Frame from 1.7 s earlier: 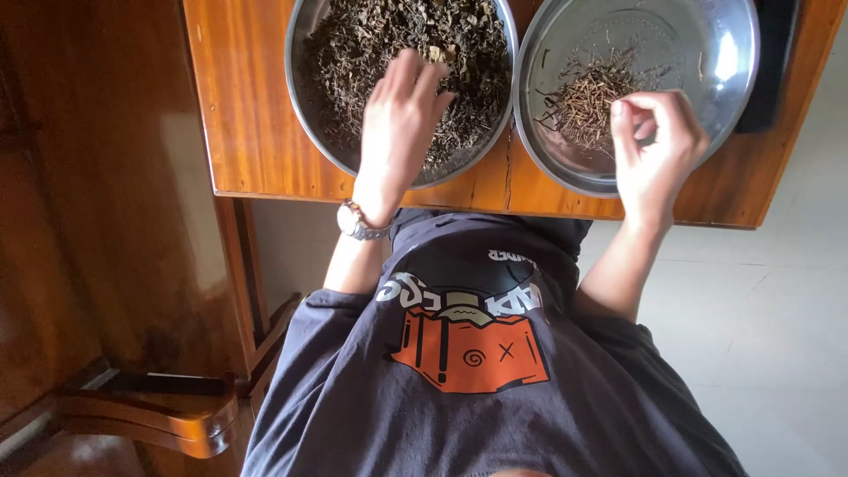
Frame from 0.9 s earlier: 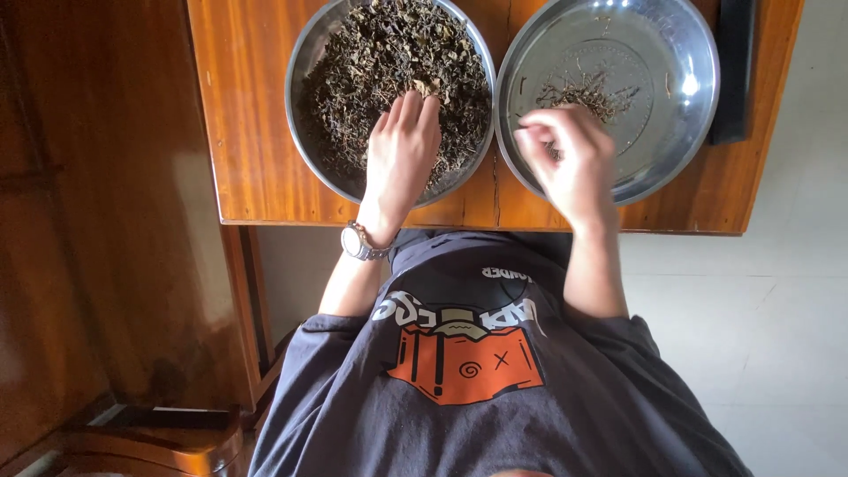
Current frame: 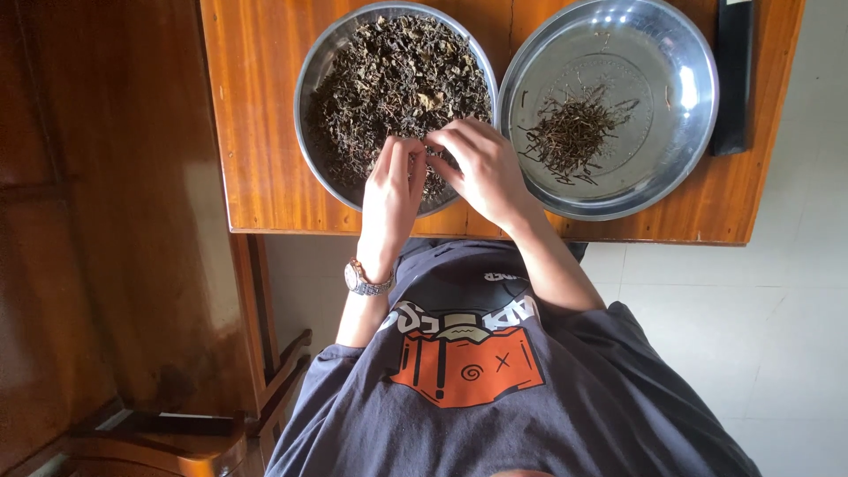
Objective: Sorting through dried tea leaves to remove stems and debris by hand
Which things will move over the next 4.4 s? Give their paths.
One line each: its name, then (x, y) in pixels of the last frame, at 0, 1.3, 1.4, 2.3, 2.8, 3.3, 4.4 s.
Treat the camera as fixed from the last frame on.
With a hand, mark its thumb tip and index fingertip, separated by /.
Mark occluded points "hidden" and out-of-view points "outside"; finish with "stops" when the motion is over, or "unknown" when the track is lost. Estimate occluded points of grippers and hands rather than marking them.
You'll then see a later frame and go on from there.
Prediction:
thin tea stem: (424, 143) (434, 159) (433, 158) hidden hidden (429, 156) (426, 153)
left hand: (421, 154)/(421, 154) (426, 168)/(424, 161) (427, 167)/(425, 160) (428, 170)/(412, 149) (424, 170)/(418, 156) (427, 162)/(424, 153) (431, 162)/(421, 164)
right hand: (429, 155)/(430, 138) (443, 175)/(443, 155) (441, 173)/(441, 155) (441, 158)/(438, 149) (446, 170)/(445, 146) (439, 160)/(438, 151) (424, 172)/(428, 152)

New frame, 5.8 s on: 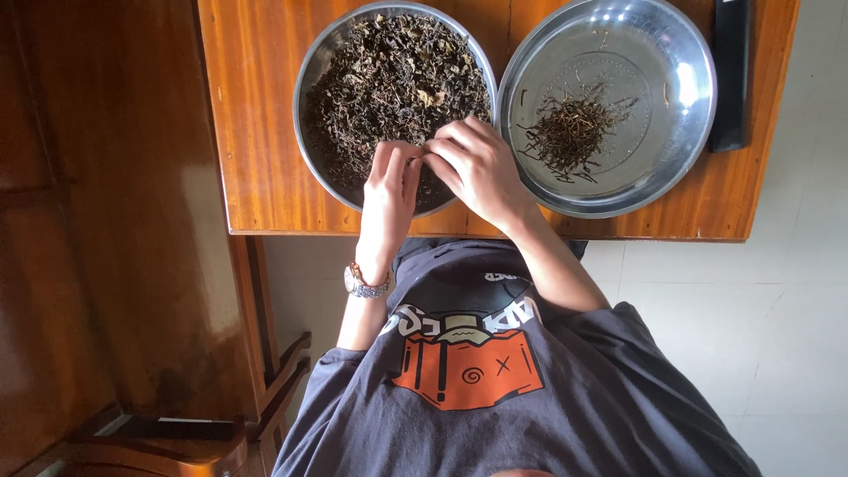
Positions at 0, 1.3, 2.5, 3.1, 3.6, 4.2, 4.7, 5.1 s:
thin tea stem: (423, 148) (521, 142) hidden hidden hidden hidden hidden hidden
thin tea stem: hidden hidden hidden (520, 288) (534, 199) (592, 137) hidden hidden
left hand: (416, 159)/(419, 154) (410, 154)/(407, 157) (456, 239)/(465, 236) (520, 288)/(516, 288) (476, 187)/(474, 194) (396, 121)/(397, 118) (390, 137)/(392, 139) (425, 154)/(432, 151)
right hand: (428, 153)/(431, 152) (523, 142)/(531, 144) (594, 269)/(594, 277) (526, 289)/(525, 287) (538, 199)/(542, 203) (596, 134)/(607, 135) (580, 126)/(584, 123) (457, 162)/(459, 150)

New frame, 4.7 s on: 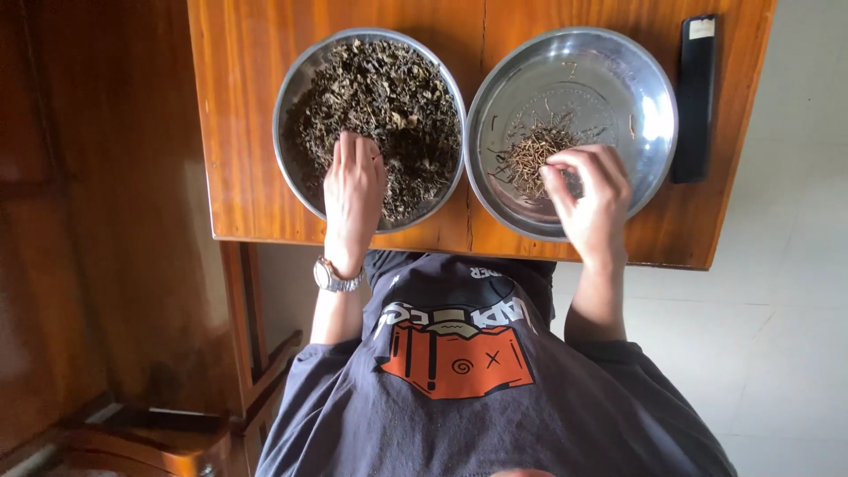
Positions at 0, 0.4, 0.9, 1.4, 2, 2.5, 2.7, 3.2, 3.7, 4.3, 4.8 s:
thin tea stem: hidden (425, 174) (441, 188) hidden hidden hidden hidden hidden hidden hidden hidden
left hand: (372, 160)/(373, 162) (402, 179)/(409, 177) (439, 195)/(427, 185) (404, 201)/(392, 169) (364, 147)/(372, 133) (407, 151)/(407, 133) (387, 154)/(407, 126) (390, 158)/(408, 137) (390, 161)/(401, 145) (400, 153)/(392, 148) (392, 157)/(385, 161)
right hand: (549, 161)/(553, 158) (431, 189)/(434, 177) (448, 186)/(452, 189) (548, 160)/(558, 179) (529, 165)/(536, 176) (525, 169)/(531, 180) (526, 170)/(532, 180) (521, 174)/(527, 179) (519, 175)/(523, 178) (513, 172)/(518, 178) (494, 169)/(499, 172)

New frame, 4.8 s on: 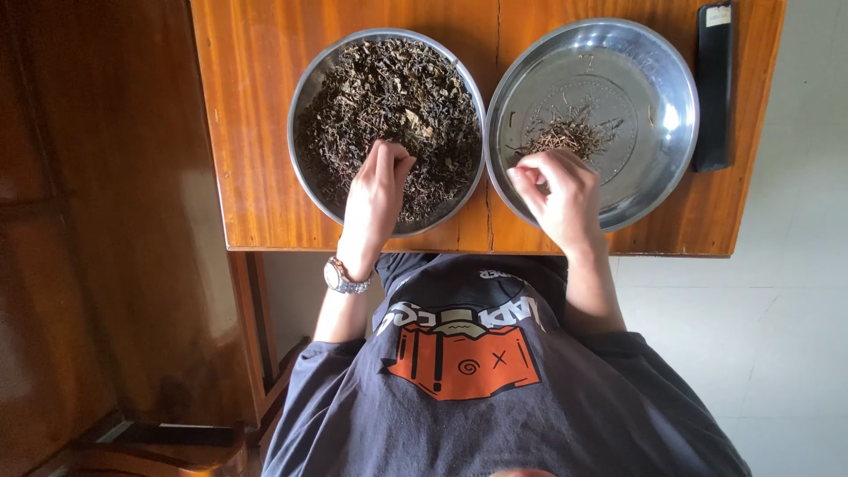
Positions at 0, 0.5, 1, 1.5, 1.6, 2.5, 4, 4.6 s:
thin tea stem: hidden (421, 162) (424, 170) (422, 185) (424, 187) hidden hidden hidden
left hand: (412, 159)/(405, 164) (423, 170)/(415, 173) (422, 175)/(413, 178) (433, 194)/(417, 198) (436, 196)/(417, 202) (456, 170)/(445, 136) (388, 136)/(403, 120) (408, 131)/(409, 120)
right hand: (516, 167)/(520, 170) (423, 174)/(425, 163) (425, 173)/(427, 171) (426, 194)/(420, 181) (431, 196)/(424, 186) (537, 168)/(537, 171) (580, 158)/(583, 170) (578, 162)/(580, 170)

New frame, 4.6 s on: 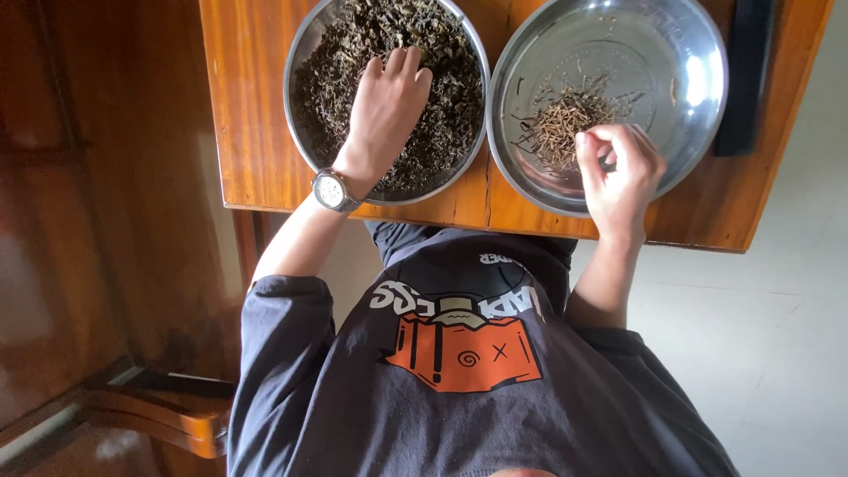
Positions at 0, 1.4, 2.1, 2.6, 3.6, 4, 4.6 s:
thin tea stem: hidden (480, 250) (519, 217) (589, 133) hidden hidden hidden
left hand: (411, 90)/(412, 78) (480, 250)/(470, 245) (450, 207)/(455, 211) (387, 121)/(383, 117) (400, 135)/(395, 134) (405, 139)/(401, 138) (411, 147)/(409, 130)
right hand: (586, 130)/(589, 139) (488, 254)/(495, 256) (527, 212)/(529, 218) (597, 132)/(597, 137) (403, 135)/(413, 127) (407, 135)/(415, 134) (416, 139)/(419, 137)

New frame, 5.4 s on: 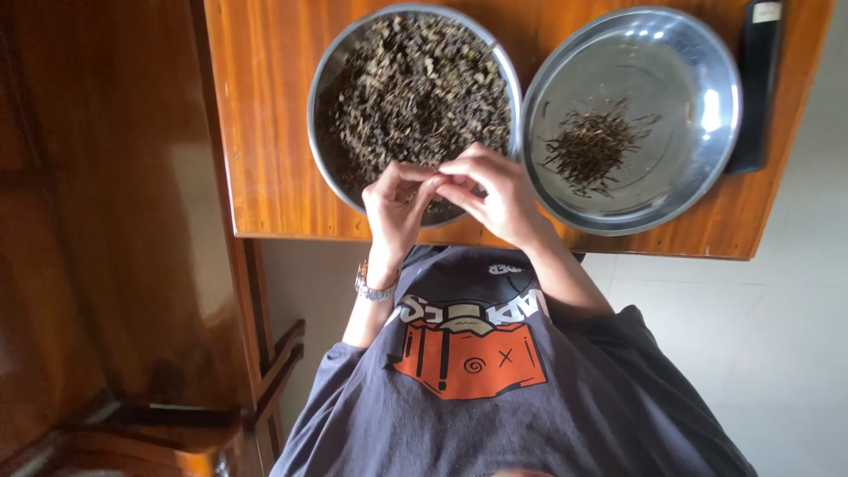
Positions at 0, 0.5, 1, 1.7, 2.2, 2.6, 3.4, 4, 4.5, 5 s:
thin tea stem: (440, 174) (453, 185) (469, 181) (609, 144) hidden hidden hidden hidden hidden hidden
thin tea stem: hidden hidden hidden hidden hidden hidden (458, 169) (460, 177) (467, 164) (594, 144)
left hand: (438, 177)/(433, 173) (452, 185)/(444, 182) (461, 184)/(457, 183) (382, 115)/(372, 104) (373, 105)/(379, 107) (368, 103)/(379, 95) (442, 178)/(452, 178) (454, 183)/(455, 184) (444, 170)/(448, 173) (453, 199)/(441, 168)
right hand: (442, 191)/(438, 171) (456, 190)/(453, 183) (478, 177)/(479, 175) (616, 138)/(620, 146) (610, 141)/(614, 142) (621, 145)/(632, 138) (460, 169)/(468, 157) (466, 178)/(464, 175) (474, 167)/(471, 168) (602, 142)/(605, 149)

